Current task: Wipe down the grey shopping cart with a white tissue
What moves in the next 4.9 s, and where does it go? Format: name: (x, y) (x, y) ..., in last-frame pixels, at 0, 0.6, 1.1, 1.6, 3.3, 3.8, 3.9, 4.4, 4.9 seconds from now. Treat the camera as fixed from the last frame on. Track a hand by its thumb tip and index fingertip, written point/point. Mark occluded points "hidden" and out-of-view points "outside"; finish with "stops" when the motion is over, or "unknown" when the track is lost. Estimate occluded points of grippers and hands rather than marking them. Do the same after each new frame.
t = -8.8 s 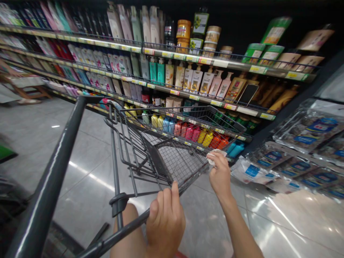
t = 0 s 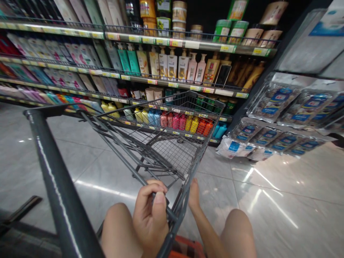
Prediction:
white tissue: hidden (190, 190) (190, 199) (185, 227) hidden (196, 189) (196, 190) (201, 215) (197, 215)
left hand: (160, 194)/(165, 194) (155, 194)/(161, 196) (154, 194)/(159, 194) (156, 194)/(160, 195) (164, 195)/(172, 199) (165, 196)/(173, 199) (165, 196)/(173, 198) (165, 194)/(171, 198) (167, 197)/(172, 201)
right hand: (188, 183)/(185, 182) (184, 192)/(181, 187) (185, 203)/(182, 199) (183, 229)/(181, 216) unknown

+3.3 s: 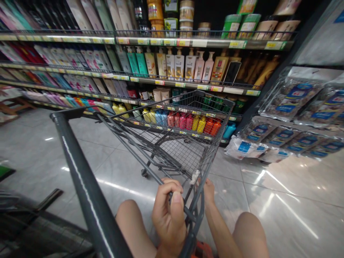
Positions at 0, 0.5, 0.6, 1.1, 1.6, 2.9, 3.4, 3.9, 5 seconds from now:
white tissue: hidden (204, 188) (205, 190) (211, 214) (207, 214) (210, 189) (212, 181) (215, 220) (208, 184)

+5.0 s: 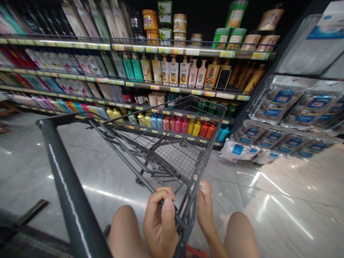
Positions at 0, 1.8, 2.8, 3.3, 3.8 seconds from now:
grey shopping cart: (153, 156) hidden hidden hidden (143, 159)
white tissue: (202, 188) (208, 164) (217, 195) (195, 193) (203, 156)
right hand: (200, 188)/(198, 181) (219, 173)/(202, 165) (219, 203)/(209, 185) (200, 192)/(192, 194) (206, 155)/(202, 158)

